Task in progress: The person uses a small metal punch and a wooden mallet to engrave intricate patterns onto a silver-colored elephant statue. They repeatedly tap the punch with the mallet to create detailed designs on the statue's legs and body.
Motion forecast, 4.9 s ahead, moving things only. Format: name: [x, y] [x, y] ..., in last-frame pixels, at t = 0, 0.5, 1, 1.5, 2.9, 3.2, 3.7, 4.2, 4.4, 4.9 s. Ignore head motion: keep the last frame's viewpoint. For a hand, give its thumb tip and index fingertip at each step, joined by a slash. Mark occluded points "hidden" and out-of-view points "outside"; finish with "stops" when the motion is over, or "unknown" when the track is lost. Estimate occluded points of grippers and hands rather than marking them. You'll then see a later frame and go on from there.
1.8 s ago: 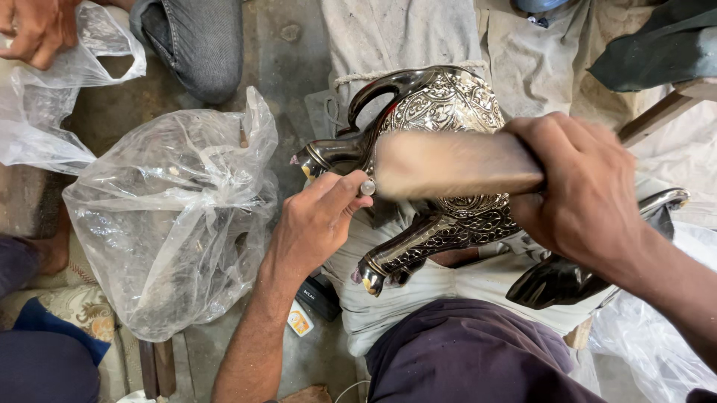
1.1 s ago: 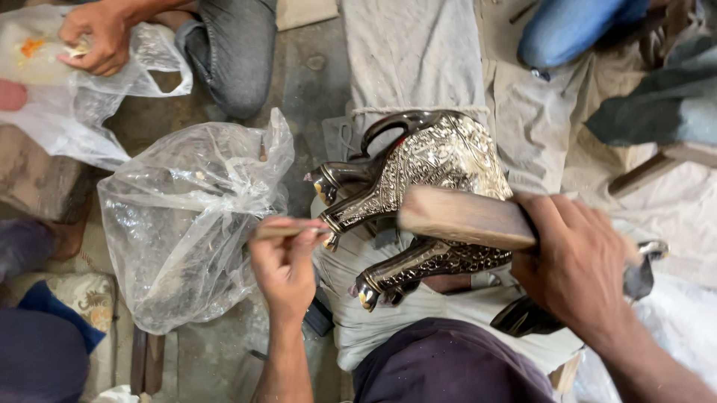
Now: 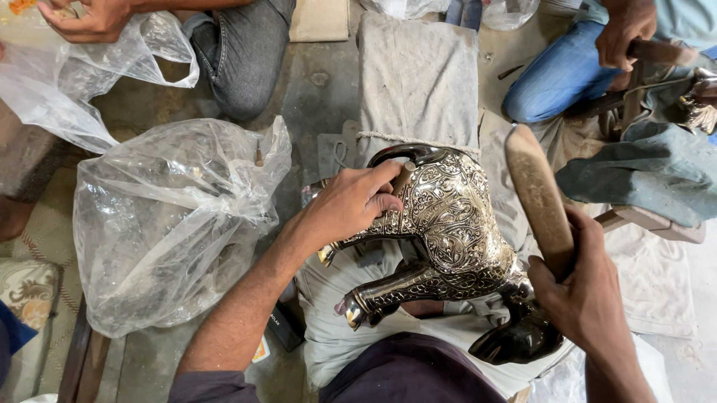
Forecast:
flat wooden mallet: [549, 218] [515, 230] [541, 220] [537, 210] [530, 198] [514, 205] [538, 197] [504, 214] [516, 202] [514, 211]
small metal punch: [402, 179] [414, 208] [416, 207] [413, 206] [399, 199] [402, 198] [400, 198] [399, 201] stops
left hand: [403, 202]/[403, 172] [398, 207]/[422, 197] [394, 209]/[419, 201] [391, 209]/[414, 201] [392, 212]/[401, 193] [385, 205]/[404, 191] [385, 209]/[400, 192] [387, 209]/[397, 192] [383, 207]/[398, 195] [382, 213]/[396, 196]
right hand: [535, 261]/[569, 209] [536, 254]/[550, 204] [539, 245]/[557, 198] [527, 242]/[546, 198] [522, 232]/[532, 187] [532, 233]/[528, 183] [530, 239]/[530, 181] [525, 237]/[528, 184] [522, 231]/[534, 186] [525, 233]/[527, 192]

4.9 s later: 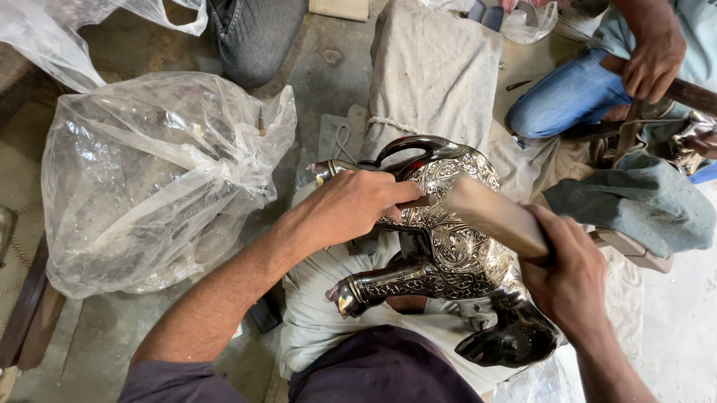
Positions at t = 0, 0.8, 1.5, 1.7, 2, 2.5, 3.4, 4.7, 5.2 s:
flat wooden mallet: [518, 229] [512, 231] [526, 234] [524, 234] [535, 233] [510, 243] [507, 243] [537, 249] [543, 222]
small metal punch: [414, 203] [413, 205] [410, 208] [410, 208] [409, 209] [410, 212] [405, 221] [379, 191] [383, 194]
left hand: [398, 209]/[416, 194] [396, 211]/[418, 196] [395, 215]/[409, 199] [394, 215]/[407, 201] [392, 217]/[411, 203] [390, 214]/[405, 203] [381, 214]/[407, 209] [370, 206]/[379, 186] [384, 217]/[385, 185]
right hand: [524, 251]/[534, 213] [526, 250]/[531, 209] [524, 252]/[533, 211] [523, 253]/[533, 215] [524, 256]/[537, 219] [525, 260]/[531, 222] [525, 253]/[525, 224] [532, 244]/[547, 222] [531, 247]/[548, 190]

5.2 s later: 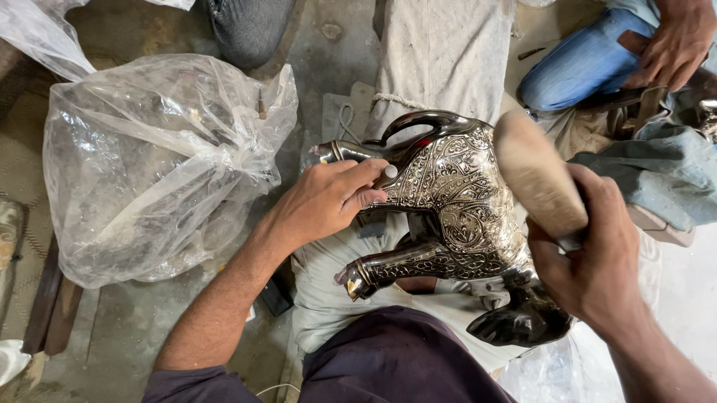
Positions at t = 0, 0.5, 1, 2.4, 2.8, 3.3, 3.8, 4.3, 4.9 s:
flat wooden mallet: [555, 199] [518, 213] [523, 207] [488, 146] [430, 108] [425, 101] [432, 128] [413, 148] [460, 207]
small metal punch: [384, 176] [389, 179] [324, 170] [307, 170] [311, 165] [309, 173] [312, 179] [319, 192] [327, 214]
left hand: [386, 200]/[386, 166] [385, 194]/[390, 166] [341, 179]/[328, 171] [331, 186]/[310, 163] [334, 190]/[312, 170] [330, 188]/[306, 173] [335, 195]/[311, 178] [339, 204]/[316, 182] [331, 216]/[315, 207]
right hand: [542, 226]/[560, 164] [532, 230]/[523, 183] [540, 239]/[542, 185] [500, 168]/[486, 116] [428, 114]/[411, 81] [384, 116]/[373, 88] [415, 133]/[412, 111] [448, 167]/[433, 123] [468, 211]/[464, 169]

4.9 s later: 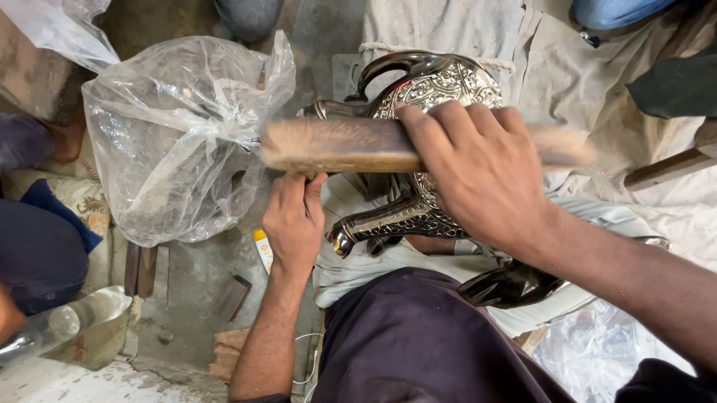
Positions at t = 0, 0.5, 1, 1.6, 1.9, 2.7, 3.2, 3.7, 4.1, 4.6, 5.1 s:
flat wooden mallet: [420, 147] [441, 203] [501, 189] [491, 171] [489, 165] [460, 158] [442, 141] [445, 135] [415, 111] [427, 108] [482, 102]
small metal punch: [314, 175] [328, 190] [254, 187] [336, 171] hidden hidden [327, 157] [324, 156] [320, 152] [315, 152] [312, 150]
left hand: [321, 177]/[304, 171] [322, 196]/[322, 182] [284, 180]/[268, 177] [336, 179]/[334, 157] [323, 178]/[328, 167] [331, 173]/[328, 152] [335, 167]/[325, 149] [337, 167]/[319, 157] [334, 166]/[316, 156] [330, 163]/[310, 156] [327, 159]/[308, 152]
right hand: [433, 151]/[415, 103] [453, 183]/[434, 156] [483, 199]/[468, 148] [512, 177]/[490, 128] [497, 163]/[474, 125] [482, 162]/[465, 115] [486, 160]/[464, 111] [470, 150]/[459, 97] [463, 143]/[443, 87] [449, 116]/[429, 63] [445, 107]/[432, 73]

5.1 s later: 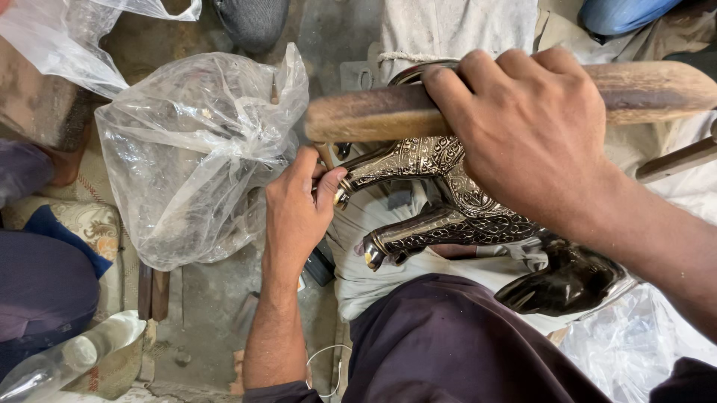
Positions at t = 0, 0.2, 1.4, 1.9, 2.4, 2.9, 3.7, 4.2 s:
flat wooden mallet: [504, 103] [504, 99] [439, 58] [420, 60] [384, 54] [339, 73] [317, 101] [398, 85]
small metal punch: [327, 160] [328, 160] [316, 154] [311, 152] [302, 154] [293, 162] [292, 167] [298, 171]
left hand: [343, 168]/[322, 162] [343, 167]/[321, 160] [333, 165]/[315, 156] [331, 162]/[311, 157] [318, 159]/[304, 151] [316, 163]/[298, 166] stops
right hand: [465, 110]/[451, 77] [454, 100]/[441, 73] [415, 77]/[406, 55] [398, 72]/[395, 55] [407, 80]/[370, 29] [371, 86]/[345, 50] [312, 115]/[304, 81] [325, 130]/[312, 86]

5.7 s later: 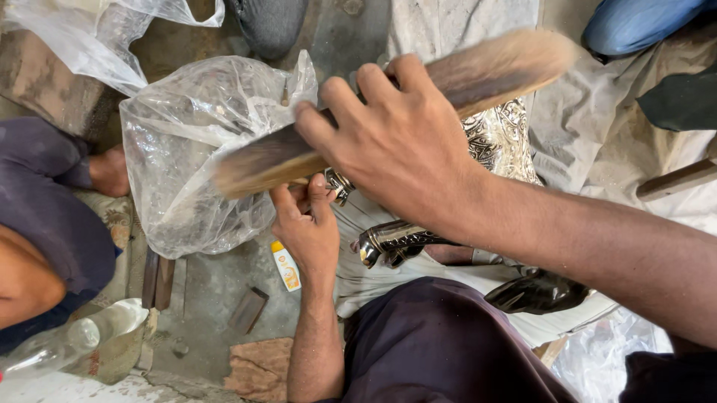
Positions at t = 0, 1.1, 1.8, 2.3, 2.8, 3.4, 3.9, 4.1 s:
flat wooden mallet: [394, 114] [353, 166] [424, 158] [437, 158] [450, 166] outside [643, 215] [625, 210]
small metal punch: [300, 188] hidden hidden hidden hidden [302, 235] [331, 199] [327, 171]
engraved silver elephant statue: [493, 151] [493, 151] [493, 151] [493, 151] [493, 151] [493, 151] [472, 157] [479, 143]
left hand: [319, 177]/[306, 179] [325, 193]/[315, 192] [318, 210]/[316, 206] [339, 214]/[321, 205] [327, 204]/[328, 213] [319, 225]/[304, 226] [349, 192]/[333, 191] [348, 168]/[331, 165]
right hand: [336, 133]/[332, 102] [364, 159]/[362, 136] [386, 172]/[373, 149] [390, 179]/[382, 155] [401, 180]/[398, 160] [670, 196]/[716, 187] [603, 237]/[626, 239] [589, 235]/[618, 238]

